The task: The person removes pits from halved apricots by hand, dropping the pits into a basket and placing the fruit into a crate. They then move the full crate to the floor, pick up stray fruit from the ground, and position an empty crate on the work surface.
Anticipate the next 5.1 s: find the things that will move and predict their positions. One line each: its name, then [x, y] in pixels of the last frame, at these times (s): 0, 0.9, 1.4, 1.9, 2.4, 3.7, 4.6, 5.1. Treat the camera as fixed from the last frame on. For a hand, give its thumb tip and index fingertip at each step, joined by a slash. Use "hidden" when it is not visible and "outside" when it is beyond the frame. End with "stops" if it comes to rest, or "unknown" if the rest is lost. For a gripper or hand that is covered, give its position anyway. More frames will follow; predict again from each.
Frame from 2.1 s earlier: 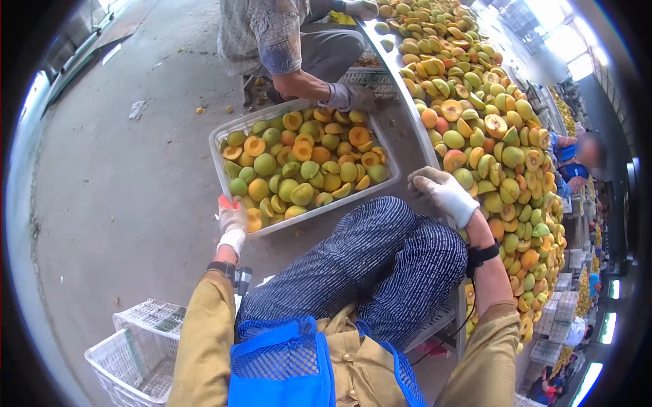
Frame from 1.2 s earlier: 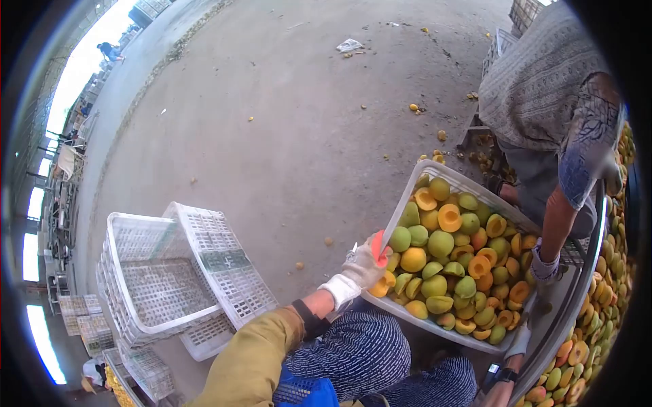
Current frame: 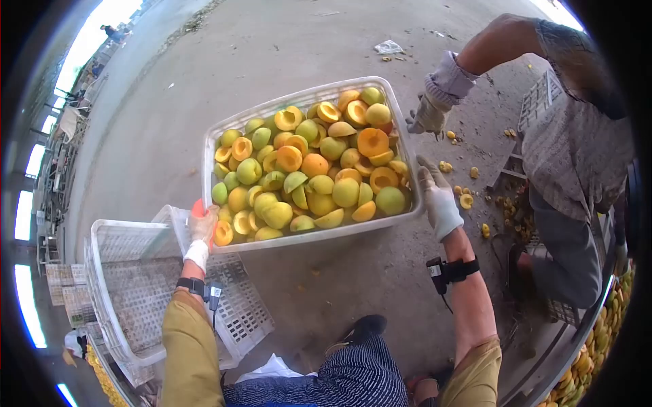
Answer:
white crate full of apricot halves: [309, 166] [275, 138] [270, 140] [289, 121] stops
orange apricot half: hidden hidden [532, 348] [532, 348] [532, 348] [528, 346] [535, 344] [500, 342]
yellow apricot half with pit: hidden hidden [489, 393] [489, 393] [490, 384] [519, 348] [528, 355] [493, 360]
left hand: [217, 206]/[211, 197] [227, 191]/[220, 176] [211, 182]/[206, 167] [448, 264]/[464, 257] [470, 261]/[480, 249] [472, 263]/[478, 248] [465, 261]/[477, 247] [489, 323]/[486, 312]
right hand: [421, 167]/[419, 159] [351, 108]/[359, 104] [444, 252]/[437, 249] [502, 380]/[500, 385] [498, 379]/[497, 384] [529, 342]/[531, 345] [536, 356]/[540, 341] [504, 352]/[505, 339]

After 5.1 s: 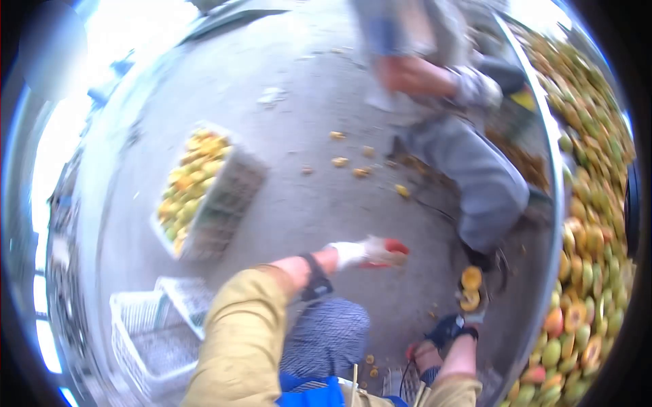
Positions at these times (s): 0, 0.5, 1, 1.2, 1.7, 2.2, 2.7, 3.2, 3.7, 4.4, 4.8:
empty white plastic crate: [155, 341] [155, 341] [155, 341] [155, 341] [155, 341] [155, 341] [155, 341] [161, 342] [164, 343] [91, 357] [170, 294]
orange apricot half: [472, 278] [264, 252] [166, 240] [171, 223] [175, 229] [185, 228] stops
yellow apricot half with pit: [470, 299] [441, 315] [368, 345] [395, 375] [375, 393] [381, 381] [388, 366] [364, 361] [376, 398] [391, 388] outside
left hand: [402, 259]/[406, 253] [262, 263]/[263, 241] [164, 242]/[158, 232] [167, 227]/[164, 216] [172, 230]/[170, 221] [174, 220]/[174, 217] [163, 226]/[168, 223] [128, 312]/[115, 290] [113, 341]/[98, 323] unknown
right hand: [481, 285]/[474, 272] [300, 259]/[298, 236] [386, 302]/[387, 281] [418, 328]/[419, 313] [401, 352]/[407, 336] [401, 342]/[407, 328] [402, 327]/[406, 313] [381, 315]/[382, 299] [393, 351]/[395, 329] [412, 336]/[405, 320] [448, 385]/[446, 366]

